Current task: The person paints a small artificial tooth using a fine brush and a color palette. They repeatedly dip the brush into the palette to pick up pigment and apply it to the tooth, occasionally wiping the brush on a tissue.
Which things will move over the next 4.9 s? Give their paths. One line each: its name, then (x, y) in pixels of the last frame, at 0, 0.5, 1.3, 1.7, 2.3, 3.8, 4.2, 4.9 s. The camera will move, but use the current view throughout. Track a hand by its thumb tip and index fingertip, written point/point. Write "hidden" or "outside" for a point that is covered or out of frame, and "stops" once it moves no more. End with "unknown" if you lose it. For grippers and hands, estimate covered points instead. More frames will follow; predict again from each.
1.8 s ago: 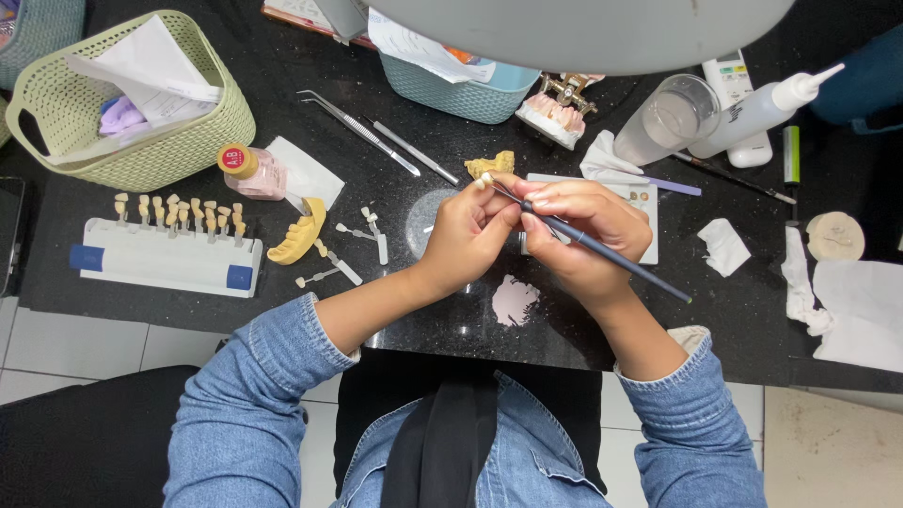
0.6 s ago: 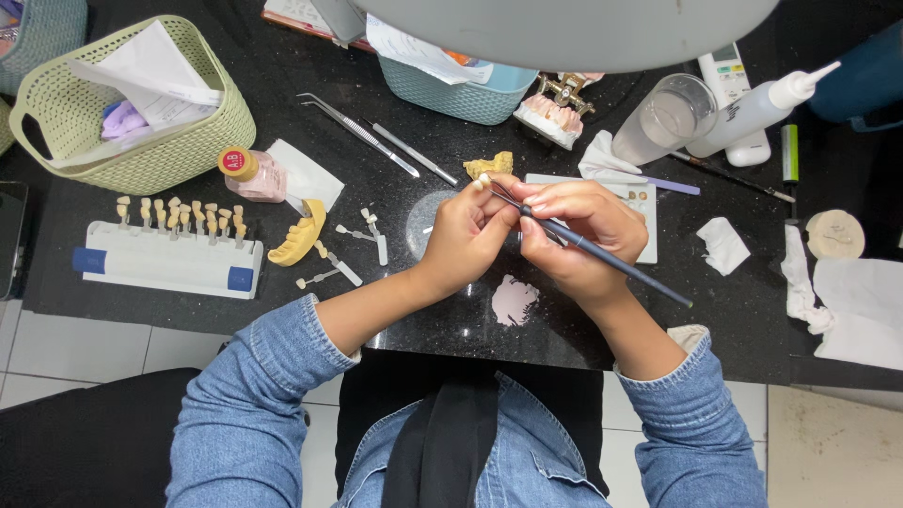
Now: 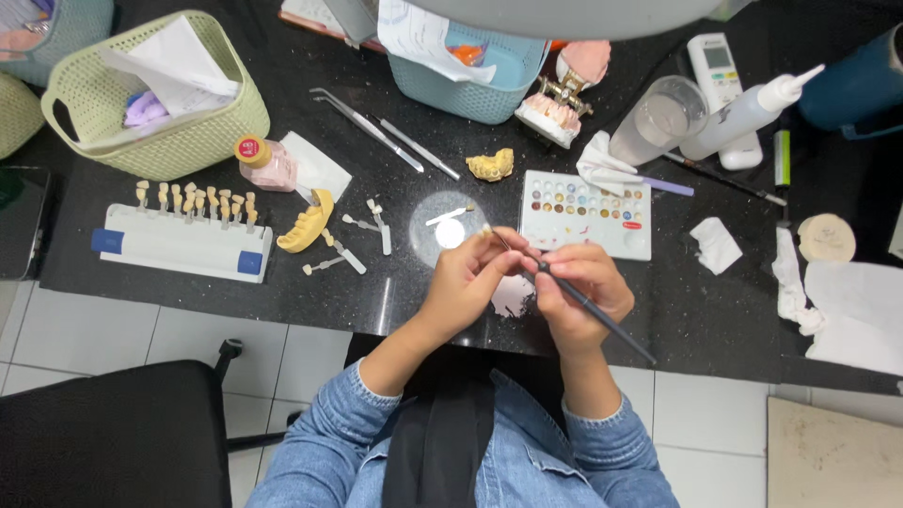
fine brush with dark blue handle: (581, 301) (565, 321) (562, 320) (563, 320) (562, 319) (561, 325) (574, 312) (567, 355)
small artificial tooth: (485, 230) (482, 261) (479, 262) (479, 265) (476, 265) (474, 269) (478, 250) (484, 291)
metal locking tweezers: hidden hidden hidden hidden hidden hidden (504, 285) (501, 345)
left hand: (512, 255)/(523, 247) (503, 279)/(511, 273) (503, 279)/(510, 270) (502, 282)/(509, 273) (499, 283)/(508, 273) (498, 285)/(506, 275) (500, 276)/(512, 272) (498, 325)/(509, 324)
right hand: (541, 270)/(556, 265) (517, 291)/(533, 285) (512, 290)/(527, 285) (511, 290)/(526, 285) (509, 292)/(524, 285) (506, 297)/(521, 290) (529, 281)/(542, 274) (534, 322)/(543, 320)

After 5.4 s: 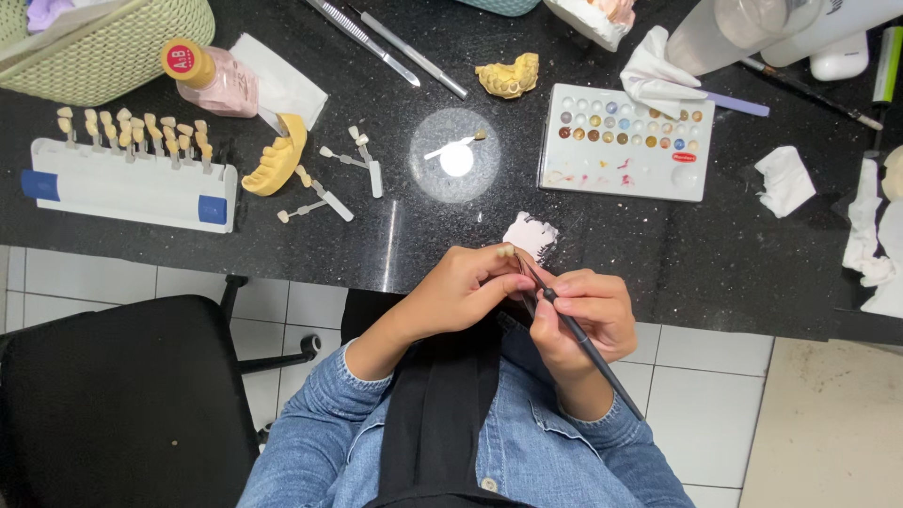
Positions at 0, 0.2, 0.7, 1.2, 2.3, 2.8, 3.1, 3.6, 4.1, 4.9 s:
fine brush with dark blue handle: (581, 337) (579, 337) (580, 332) (584, 330) (580, 308) (585, 309) stops
small artificial tooth: (505, 251) (505, 248) (501, 246) (501, 241) (499, 217) stops
left hand: (522, 279)/(532, 272) (522, 277)/(533, 271) (520, 275)/(536, 270) (519, 272)/(535, 265) (517, 253)/(529, 247) (518, 255)/(530, 247) (518, 258)/(530, 251) (518, 257)/(534, 249) (517, 257)/(530, 251) (517, 258)/(528, 253)
right hand: (540, 297)/(563, 300) (536, 292)/(556, 294) (534, 287)/(553, 284) (535, 285)/(556, 285) (531, 264)/(551, 263) (535, 265)/(555, 263) stops

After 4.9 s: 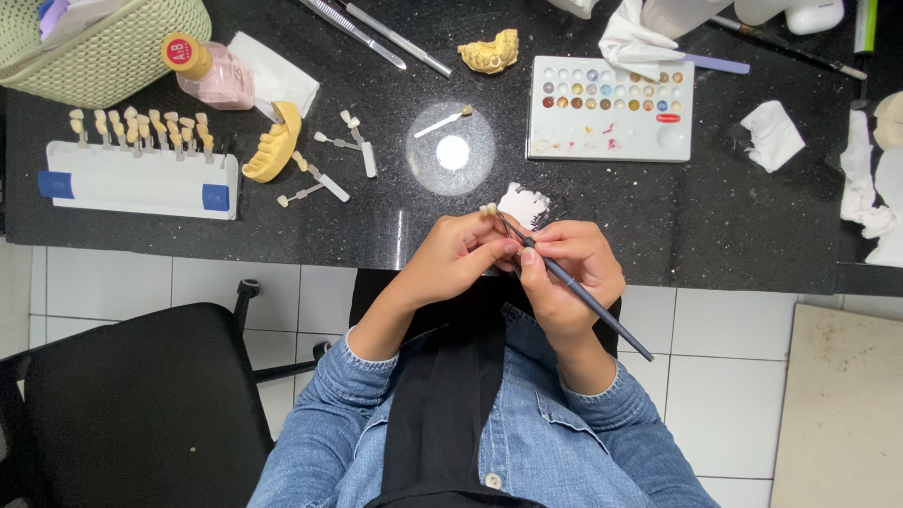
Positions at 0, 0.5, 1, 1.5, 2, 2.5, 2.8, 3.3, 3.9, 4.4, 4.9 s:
fine brush with dark blue handle: (577, 288) (578, 288) (581, 293) (571, 288) (566, 294) (564, 298) stops
right hand: (526, 252)/(544, 249) (528, 252)/(546, 249) (528, 252)/(544, 250) (522, 252)/(538, 250) (519, 252)/(537, 250) (516, 255)/(534, 254) stops

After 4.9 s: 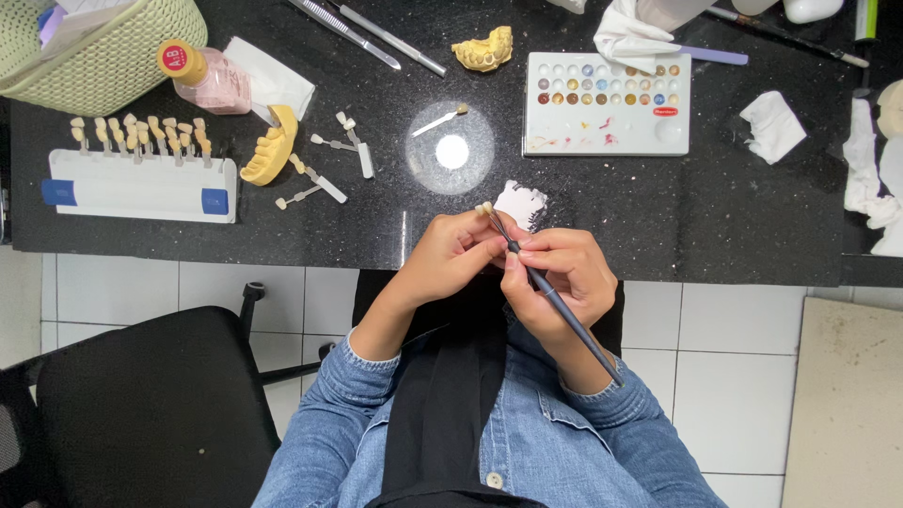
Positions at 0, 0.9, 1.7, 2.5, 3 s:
fine brush with dark blue handle: (559, 302) (564, 301) (574, 293) (573, 288) (606, 282)
right hand: (511, 253)/(527, 253) (514, 251)/(531, 252) (524, 250)/(540, 250) (524, 248)/(539, 249) (566, 245)/(583, 242)

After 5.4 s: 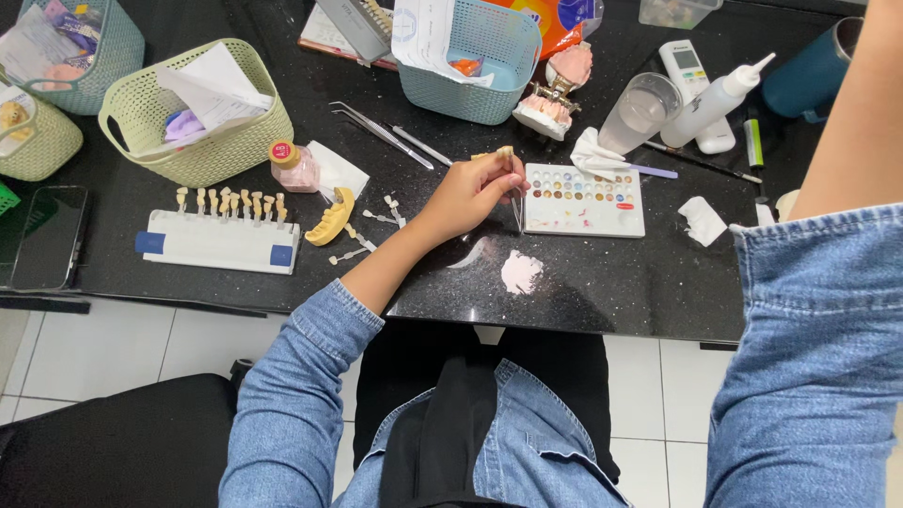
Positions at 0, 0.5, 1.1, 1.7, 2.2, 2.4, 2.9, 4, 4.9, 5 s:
fine brush with dark blue handle: hidden hidden (789, 125) (617, 208) (599, 219) (605, 217) (607, 216) stops
small artificial tooth: (505, 151) (503, 152) (554, 135) (520, 161) (515, 168) stops
metal locking tweezers: (518, 198) (512, 200) (557, 197) (546, 200) hidden hidden hidden hidden hidden hidden
left hand: (516, 176)/(519, 183) (512, 178)/(516, 183) (560, 170)/(567, 178) (539, 176)/(547, 179) (537, 180)/(549, 178) (538, 182)/(550, 181) stops

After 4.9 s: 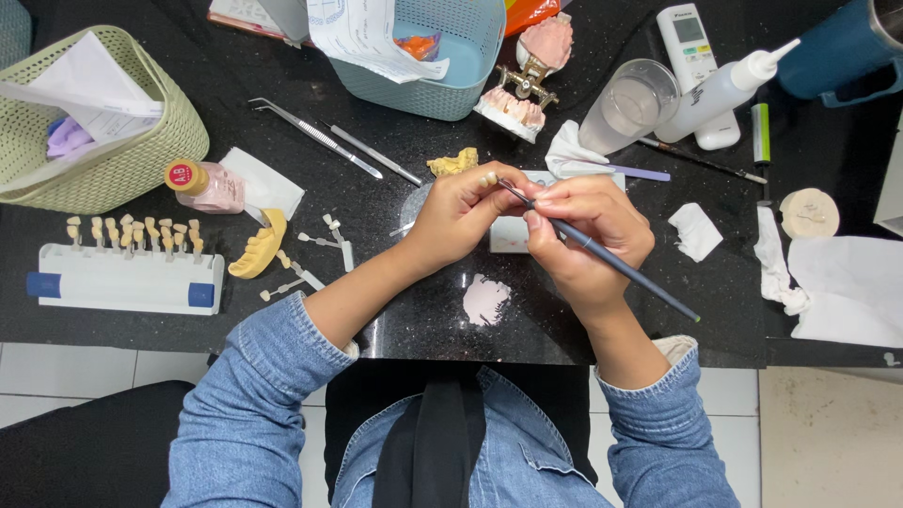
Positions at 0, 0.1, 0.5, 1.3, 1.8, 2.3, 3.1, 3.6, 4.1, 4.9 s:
fine brush with dark blue handle: (601, 253) (605, 251) (604, 250) (600, 252) (604, 254) (598, 252) (598, 262) (622, 250) (795, 102) (769, 83)
small artificial tooth: (488, 179) (488, 178) (490, 177) (492, 176) (494, 175) (493, 174) (495, 176) (496, 173) (495, 150) (535, 203)
metal locking tweezers: hidden hidden hidden hidden hidden hidden hidden (528, 209) (495, 218) hidden
left hand: (516, 193)/(531, 190) (516, 193)/(531, 191) (516, 194)/(532, 191) (517, 193)/(531, 191) (518, 192)/(532, 192) (516, 191)/(531, 192) (518, 192)/(531, 192) (519, 188)/(531, 192) (497, 179)/(511, 201) (526, 223)/(530, 242)
right hand: (533, 214)/(547, 207) (534, 213)/(547, 207) (537, 212)/(551, 208) (534, 214)/(549, 210) (536, 214)/(551, 210) (532, 213)/(547, 208) (532, 216)/(544, 211) (560, 201)/(573, 199) (690, 91)/(710, 92) (681, 92)/(695, 90)

